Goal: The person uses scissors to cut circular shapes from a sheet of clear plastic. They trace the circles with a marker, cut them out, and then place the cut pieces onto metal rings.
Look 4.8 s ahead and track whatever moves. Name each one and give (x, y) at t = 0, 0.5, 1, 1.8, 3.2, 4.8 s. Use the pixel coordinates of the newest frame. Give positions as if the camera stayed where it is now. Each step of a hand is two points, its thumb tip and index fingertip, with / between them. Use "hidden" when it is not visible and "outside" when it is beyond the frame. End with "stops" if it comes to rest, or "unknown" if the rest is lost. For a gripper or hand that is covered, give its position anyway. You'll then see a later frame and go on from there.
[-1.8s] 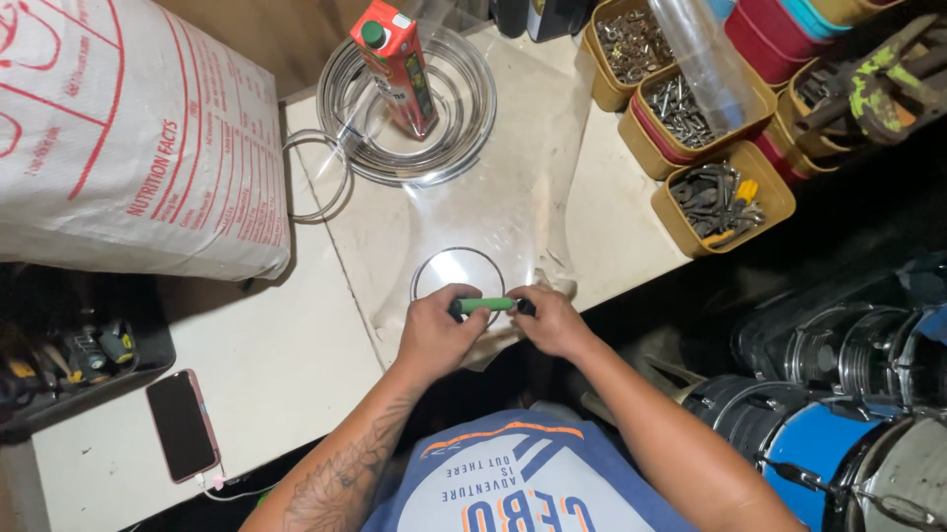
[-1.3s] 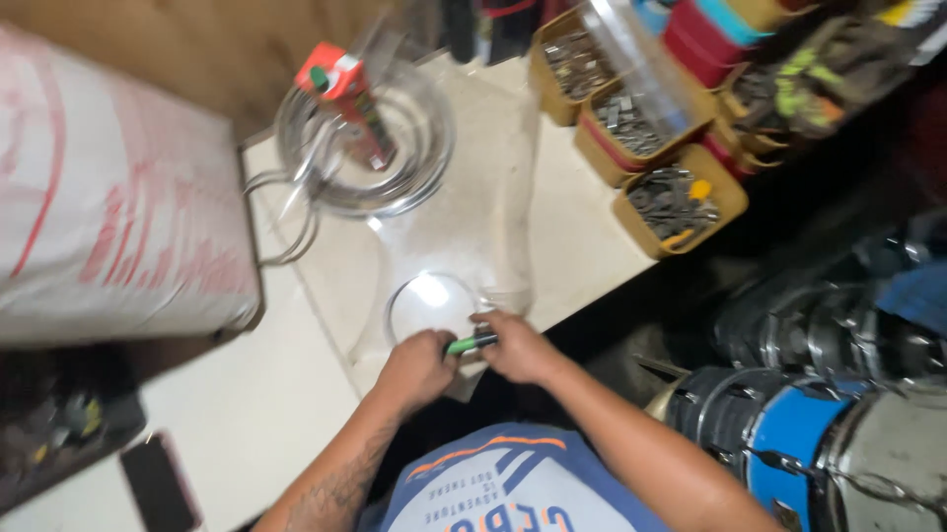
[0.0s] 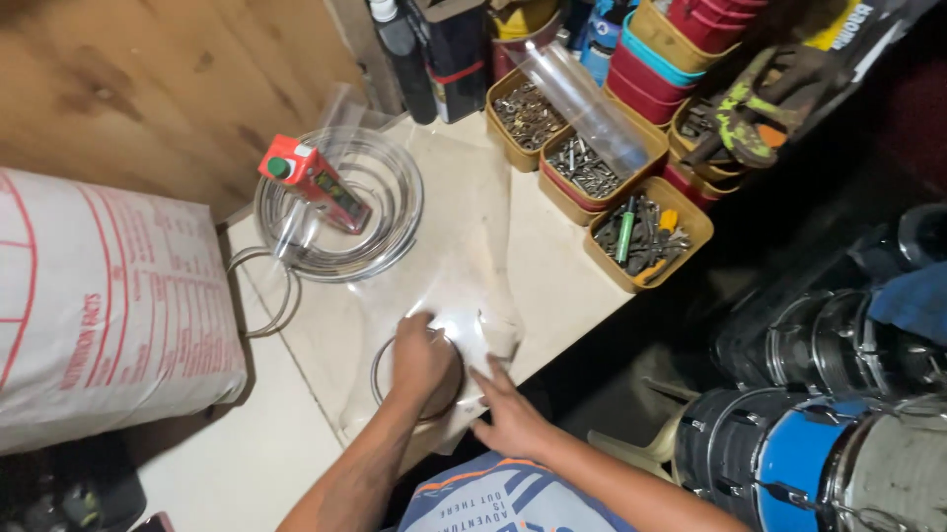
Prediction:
small metal ring: (416, 374) (415, 379) (350, 358) (284, 326) stops
red juice carton: (315, 183) (315, 183) (315, 183) (327, 164) (459, 97) (459, 97)
left hand: (440, 335)/(433, 315) (374, 390)/(368, 387) (314, 338)/(314, 328) (333, 159)/(290, 123) (283, 373)/(275, 363) (205, 458)/(205, 453)
right hand: (476, 424)/(471, 370) (487, 396)/(496, 351) (488, 412)/(490, 359) (515, 429)/(492, 367) (509, 431)/(488, 380) (491, 411)/(495, 374)

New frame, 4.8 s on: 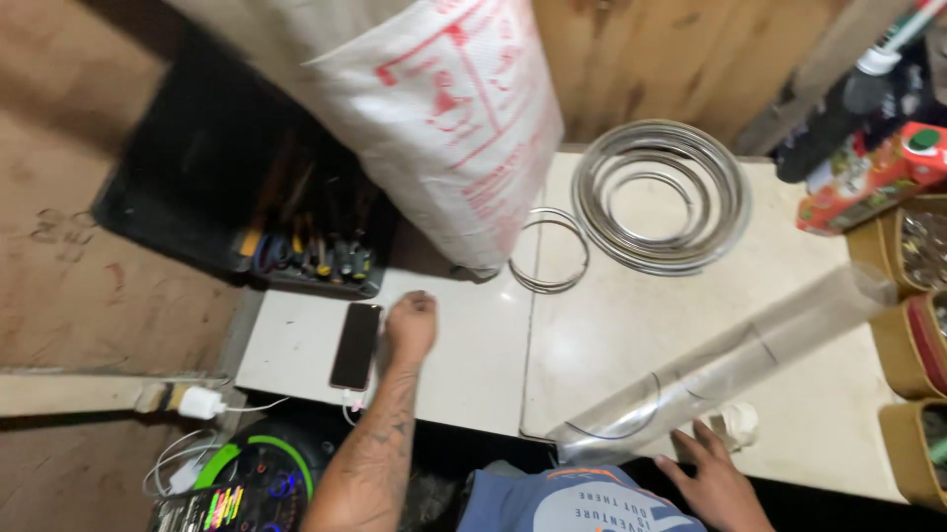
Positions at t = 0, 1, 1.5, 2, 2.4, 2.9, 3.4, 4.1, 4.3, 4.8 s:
clear plastic sheet: (718, 366) (695, 372) (719, 387) (738, 374) (735, 350) (740, 382) (716, 379) (694, 368) (700, 370) (734, 373)
black-handled scissors: hidden hidden hidden (448, 381) (706, 426) (655, 405) (616, 366) (589, 349) (609, 357) (669, 379)
right hand: (657, 460)/(675, 433) (666, 442)/(689, 413) (711, 450)/(728, 455) (735, 433)/(727, 423) (737, 417)/(729, 412) (750, 460)/(757, 468) (730, 463)/(784, 453) (738, 469)/(754, 466) (746, 472)/(763, 463) (746, 446)/(772, 429)

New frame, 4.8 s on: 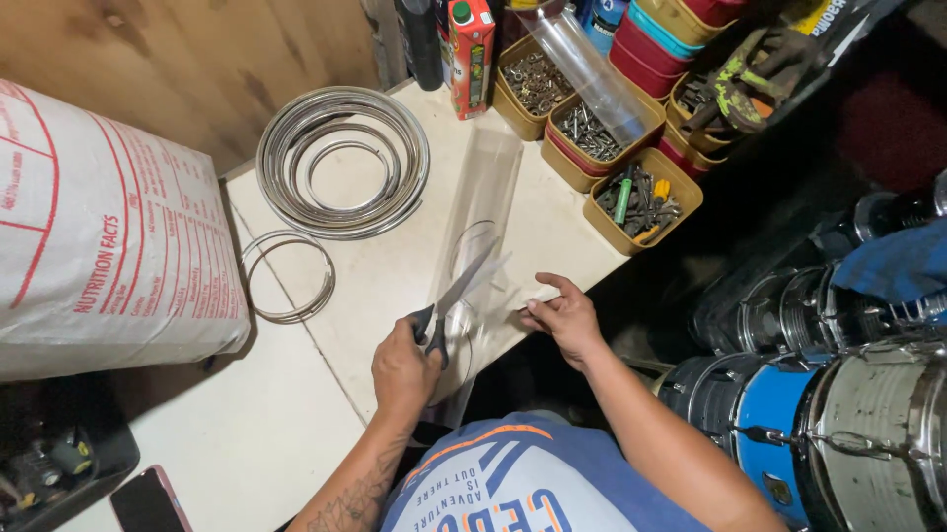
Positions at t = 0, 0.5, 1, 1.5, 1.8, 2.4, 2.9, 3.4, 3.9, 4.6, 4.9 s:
clear plastic sheet: (473, 266) (475, 262) (460, 254) (498, 263) (486, 256) (452, 263) (443, 276) (445, 272) (435, 271) (454, 269) (461, 282)
black-handled scissors: (447, 303) (460, 291) (460, 290) (457, 315) (468, 309) (402, 315) (367, 308) (377, 282) (312, 349) (400, 468) (435, 484)
left hand: (433, 353)/(417, 329) (480, 334)/(455, 323) (476, 332)/(441, 318) (478, 354)/(437, 341) (489, 350)/(455, 340) (428, 348)/(395, 341) (397, 333)/(364, 333) (404, 313)/(373, 314) (359, 370)/(319, 375) (449, 478)/(419, 489) (481, 510)/(452, 525)
right hand: (529, 304)/(538, 278) (508, 307)/(517, 277) (522, 289)/(528, 261) (523, 339)/(524, 318) (500, 344)/(495, 331) (493, 350)/(493, 308) (495, 373)/(496, 332) (467, 341)/(441, 334) (444, 369)/(407, 308) (479, 374)/(414, 305) (448, 391)/(410, 332)

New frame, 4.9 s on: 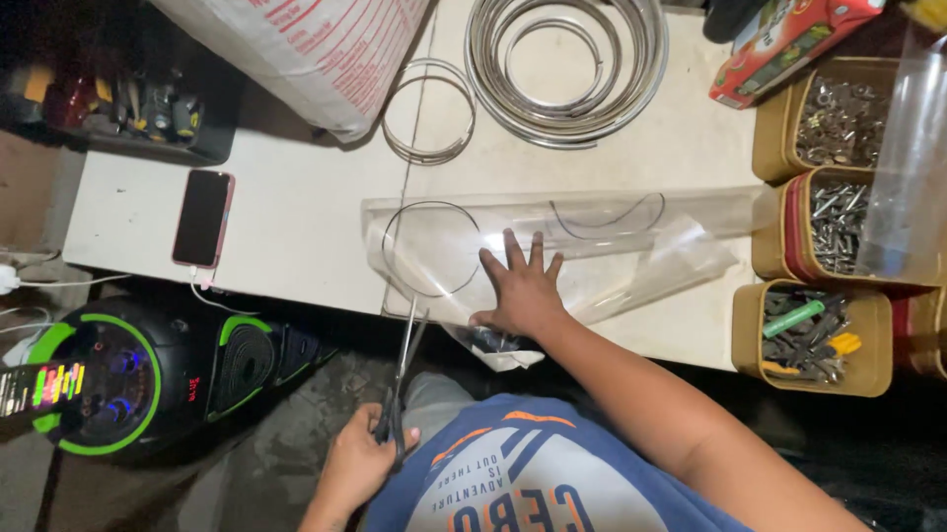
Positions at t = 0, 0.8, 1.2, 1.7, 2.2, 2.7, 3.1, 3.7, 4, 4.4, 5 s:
black-handled scissors: (400, 381) (368, 389) (379, 363) (375, 355) (390, 344) (411, 333) (440, 326) (456, 327) (457, 325) (451, 315) (468, 323)
left hand: (414, 435)/(386, 419) (361, 442)/(333, 435) (362, 415)/(339, 407) (351, 401)/(340, 388) (365, 385)/(356, 371) (390, 373)/(380, 362) (423, 376)/(406, 371) (452, 376)/(422, 375) (455, 376)/(423, 374) (435, 370)/(413, 364) (467, 376)/(444, 387)
right hand: (472, 326)/(485, 252) (473, 349)/(486, 252) (480, 349)/(486, 252) (479, 347)/(487, 253) (480, 343)/(488, 253) (481, 342)/(490, 251) (479, 334)/(494, 244) (507, 307)/(529, 218) (496, 309)/(533, 227) (498, 310)/(520, 256) (494, 317)/(515, 264)

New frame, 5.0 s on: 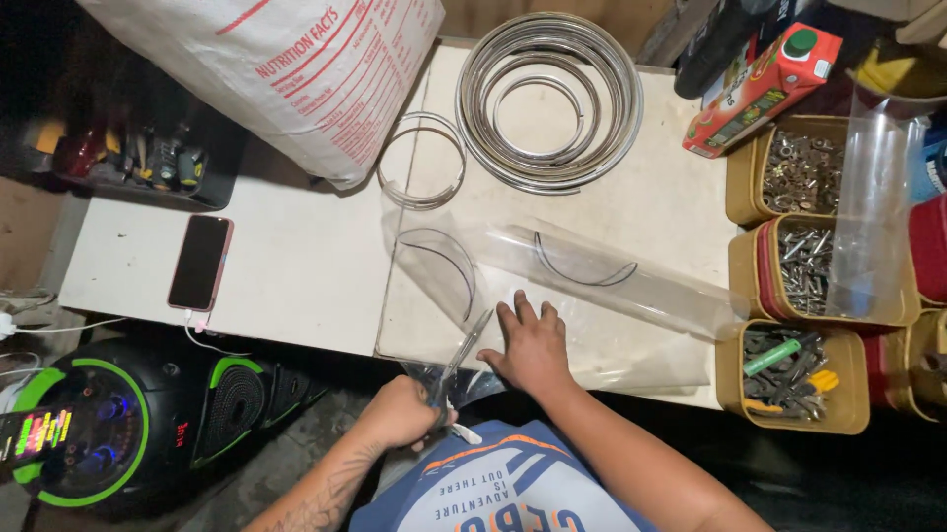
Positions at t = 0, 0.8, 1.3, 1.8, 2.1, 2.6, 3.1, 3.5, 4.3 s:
clear plastic sheet: (559, 296) (555, 307) (551, 323) (551, 328) (548, 334) (559, 321) (563, 304) (564, 298) (570, 293)
black-handled scissors: (454, 365) (437, 374) (429, 379) (427, 375) (429, 378) (448, 375) (447, 372) (453, 367) (480, 342)
left hand: (454, 418)/(431, 430) (408, 429)/(405, 422) (396, 439)/(387, 432) (410, 428)/(393, 425) (420, 435)/(403, 438) (458, 426)/(436, 446) (453, 422)/(431, 438) (463, 410)/(444, 431) (497, 381)/(488, 405)
right hand: (481, 357)/(501, 304) (474, 363)/(488, 322) (461, 375)/(479, 318) (464, 380)/(479, 315) (465, 378)/(480, 317) (499, 347)/(510, 289) (489, 355)/(532, 272) stops

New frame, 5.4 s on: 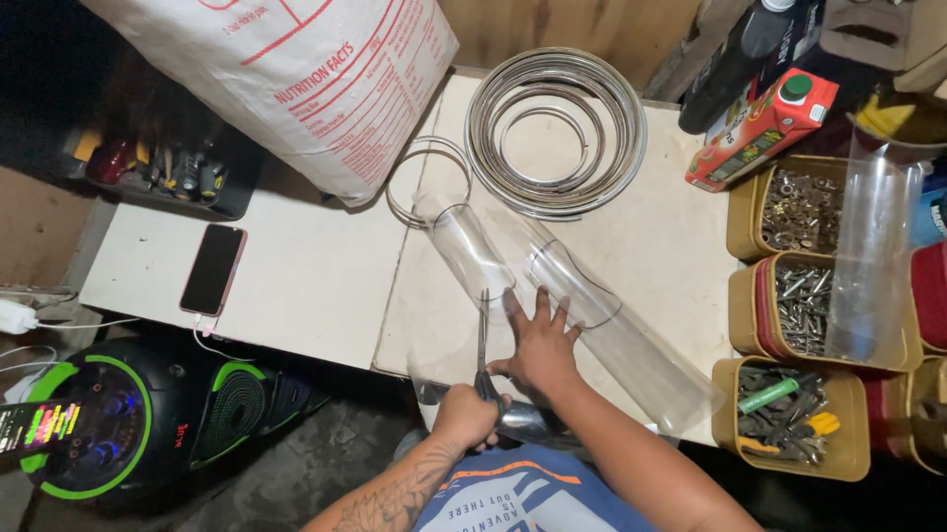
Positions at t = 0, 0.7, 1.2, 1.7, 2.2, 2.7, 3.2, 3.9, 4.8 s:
clear plastic sheet: (562, 313) (550, 332) stops
right hand: (487, 372)/(509, 292) (500, 358)/(465, 323) (507, 354)/(465, 332) stops

